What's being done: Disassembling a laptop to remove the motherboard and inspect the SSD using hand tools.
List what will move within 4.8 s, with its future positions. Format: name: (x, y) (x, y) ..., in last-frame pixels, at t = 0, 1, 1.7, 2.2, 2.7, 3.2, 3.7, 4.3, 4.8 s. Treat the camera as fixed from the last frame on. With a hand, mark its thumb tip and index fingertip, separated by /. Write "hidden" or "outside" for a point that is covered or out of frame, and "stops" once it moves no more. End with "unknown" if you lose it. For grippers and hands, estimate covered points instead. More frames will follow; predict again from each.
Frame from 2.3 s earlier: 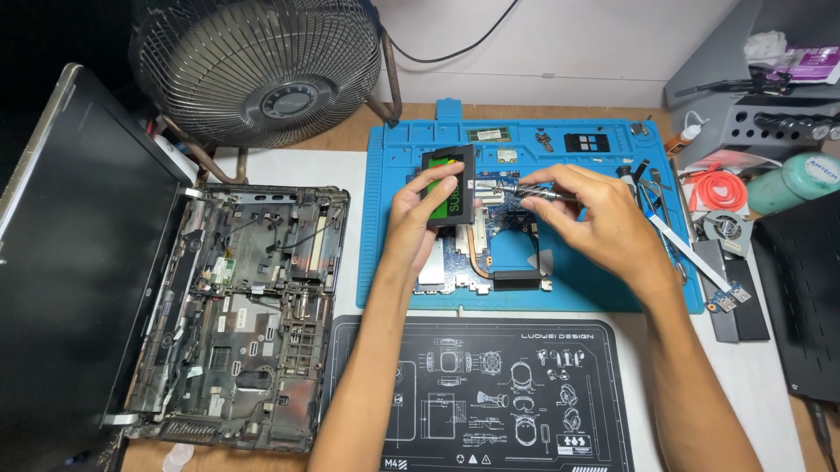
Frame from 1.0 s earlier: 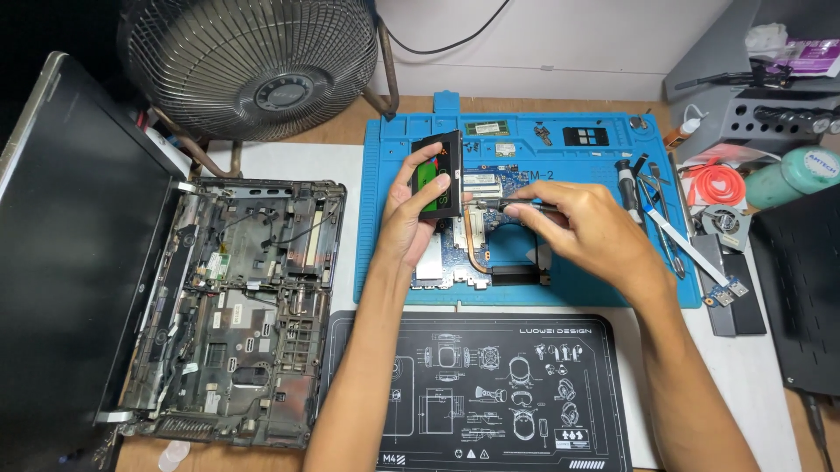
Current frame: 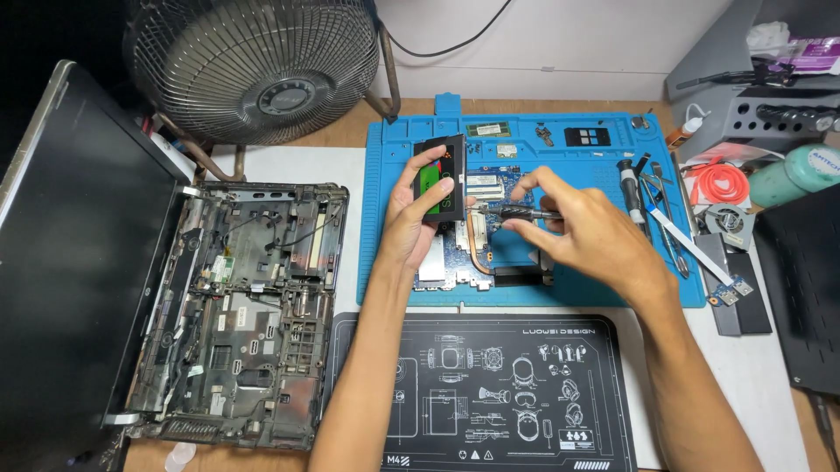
black SSD with green label: (440, 178) (441, 179) (436, 176) (437, 178) (395, 171) (356, 175) (364, 173) (426, 175) (454, 186)
black precision screwdriver: (525, 212) (525, 212) (518, 209) (518, 210) (514, 204) (445, 173) (411, 156) (509, 181) (531, 185)
left hand: (453, 182)/(443, 145) (454, 182)/(444, 145) (449, 179)/(440, 143) (450, 181)/(443, 147) (397, 168)/(401, 153) (359, 180)/(362, 156) (366, 178)/(374, 155) (435, 168)/(443, 160) (473, 185)/(476, 166)
right hand: (517, 228)/(519, 201) (515, 217)/(521, 219) (517, 227)/(514, 198) (510, 224)/(510, 211) (511, 216)/(510, 203) (452, 182)/(450, 170) (412, 163)/(416, 153) (508, 192)/(500, 177) (527, 196)/(517, 175)

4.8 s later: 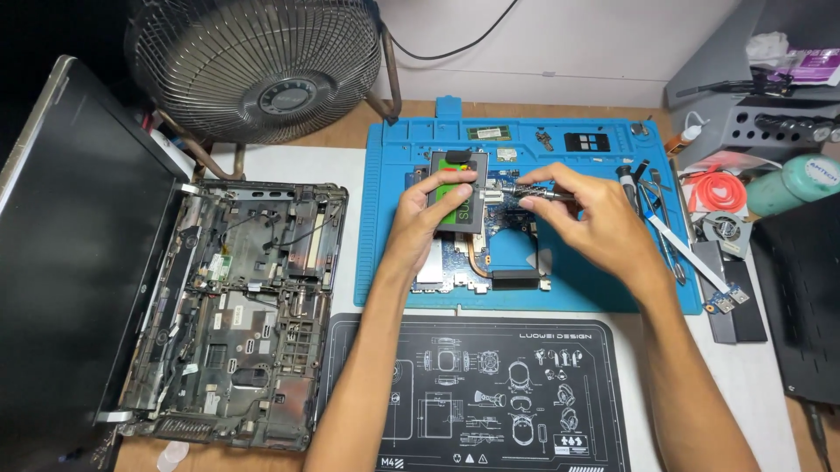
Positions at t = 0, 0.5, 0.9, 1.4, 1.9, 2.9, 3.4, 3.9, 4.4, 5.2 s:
black SSD with green label: (457, 191) (462, 194) (462, 193) (460, 193) (456, 199) (443, 225) (445, 231) (447, 230) stops
left hand: (475, 191)/(479, 173) (482, 194)/(485, 181) (477, 196)/(477, 186) (478, 192)/(477, 174) (464, 191)/(443, 162) (456, 202)/(476, 184) (462, 209)/(476, 194) (465, 210)/(475, 196) stops
right hand: (530, 204)/(520, 182) (526, 203)/(516, 183) (524, 205)/(514, 186) (522, 204)/(516, 191) (537, 192)/(531, 177) (526, 205)/(517, 181) (530, 221)/(529, 181) (537, 221)/(534, 198) (534, 209)/(533, 214) (537, 217)/(534, 205)

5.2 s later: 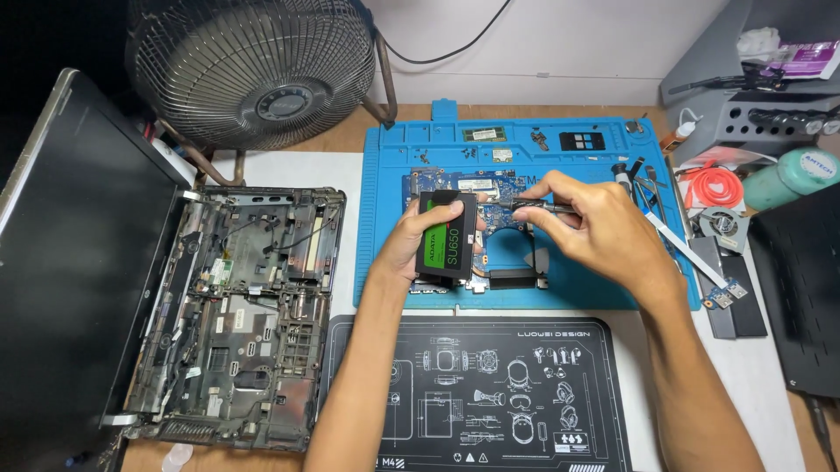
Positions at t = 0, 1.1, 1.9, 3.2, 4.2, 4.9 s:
black SSD with green label: (446, 233) (418, 185) (451, 176) (356, 179) (427, 178) (454, 187)
black precision screwdriver: (534, 206) (534, 196) (546, 188) (419, 155) (521, 179) (531, 193)
left hand: (464, 213)/(474, 199) (415, 186)/(419, 155) (454, 196)/(441, 177) (370, 179)/(321, 182) (438, 178)/(448, 160) (479, 196)/(477, 184)
right hand: (530, 217)/(526, 205) (529, 206)/(526, 190) (540, 200)/(540, 182) (424, 162)/(425, 149) (503, 183)/(503, 170) (516, 195)/(509, 182)

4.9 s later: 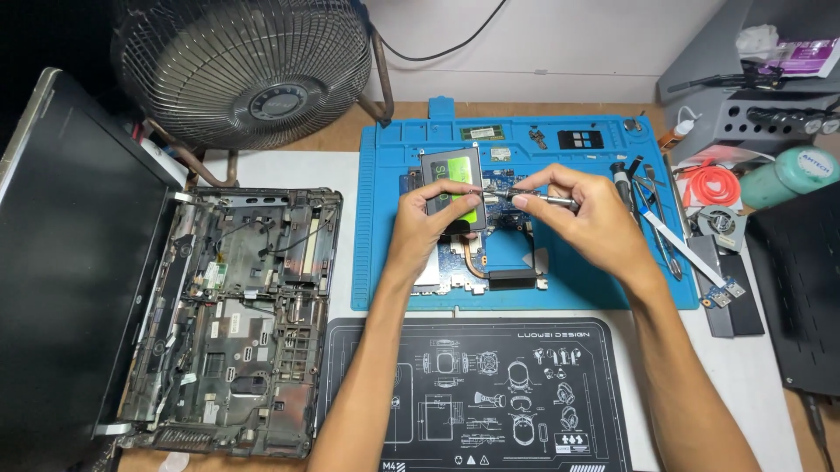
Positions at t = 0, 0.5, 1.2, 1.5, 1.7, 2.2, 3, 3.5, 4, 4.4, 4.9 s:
black precision screwdriver: (533, 197) (536, 195) (530, 201) (530, 201) (528, 203) (524, 215) (526, 223) (524, 223) stops
left hand: (479, 199)/(476, 187) (469, 192)/(473, 184) (468, 193)/(472, 186) (470, 193)/(473, 186) (453, 181)/(460, 175) (444, 184)/(454, 176) (454, 185)/(460, 177) stops
right hand: (517, 199)/(510, 185) (524, 200)/(518, 185) (523, 198)/(513, 194) (520, 202)/(512, 194) (523, 211)/(512, 192) (523, 229)/(509, 206) (520, 229)/(524, 233) (516, 238)/(517, 211) (518, 229)/(519, 230) (519, 223)/(523, 239) (515, 242)/(513, 206)

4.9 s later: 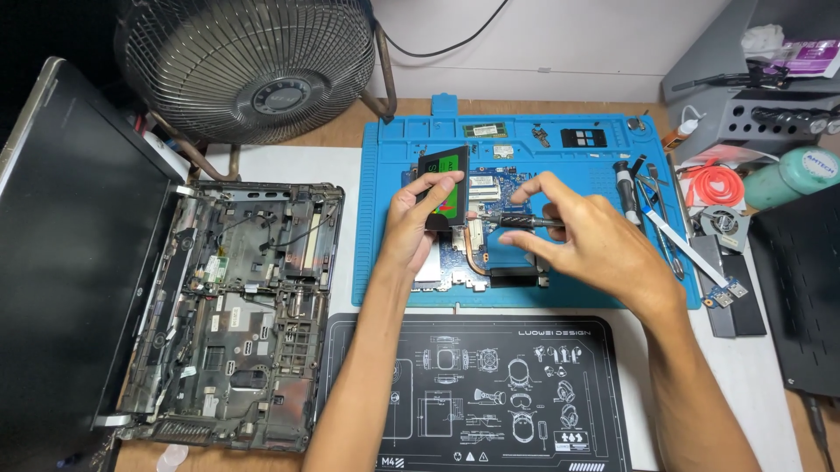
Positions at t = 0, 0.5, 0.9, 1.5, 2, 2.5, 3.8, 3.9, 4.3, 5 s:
black SSD with green label: (444, 189) (438, 187) (442, 190) (447, 185) (461, 197) (462, 199) (448, 227) (449, 227) (449, 231) (452, 235)
black precision screwdriver: (522, 222) (516, 218) (519, 220) (533, 203) (527, 206) (531, 207) (543, 197) (541, 198) (539, 200) (540, 211)
left hand: (455, 180)/(460, 173) (445, 179)/(451, 171) (450, 179)/(456, 173) (459, 179)/(464, 171) (470, 198)/(472, 190) (476, 204)/(474, 192) (464, 201)/(479, 195) (466, 202)/(479, 196) (467, 205)/(484, 199) (472, 210)/(483, 203)
right hand: (517, 237)/(516, 201) (511, 231)/(516, 227) (513, 237)/(517, 226) (528, 224)/(525, 200) (525, 225)/(519, 203) (522, 221)/(521, 212) (534, 212)/(534, 193) (529, 215)/(531, 194) (526, 218)/(531, 199) (524, 231)/(535, 193)

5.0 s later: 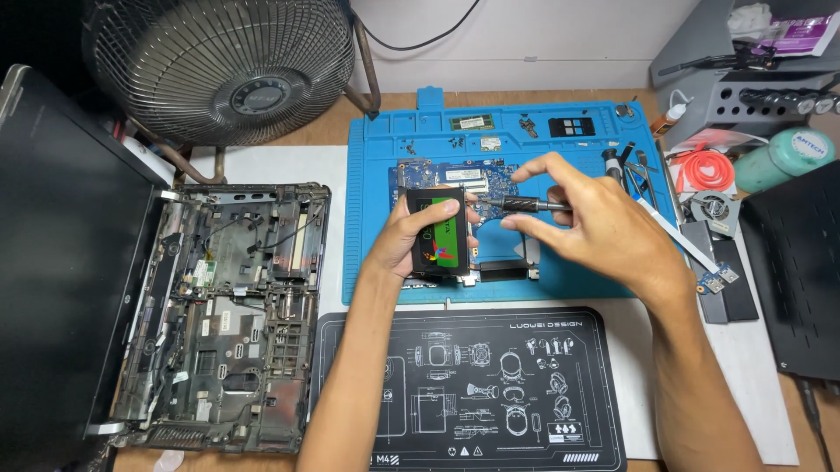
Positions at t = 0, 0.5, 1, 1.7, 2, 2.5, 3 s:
right hand: (510, 225)/(519, 187) (511, 214)/(525, 204) (514, 203)/(520, 211) (505, 211)/(519, 201) (514, 199)/(542, 220) (509, 223)/(521, 184) (510, 214)/(525, 207)

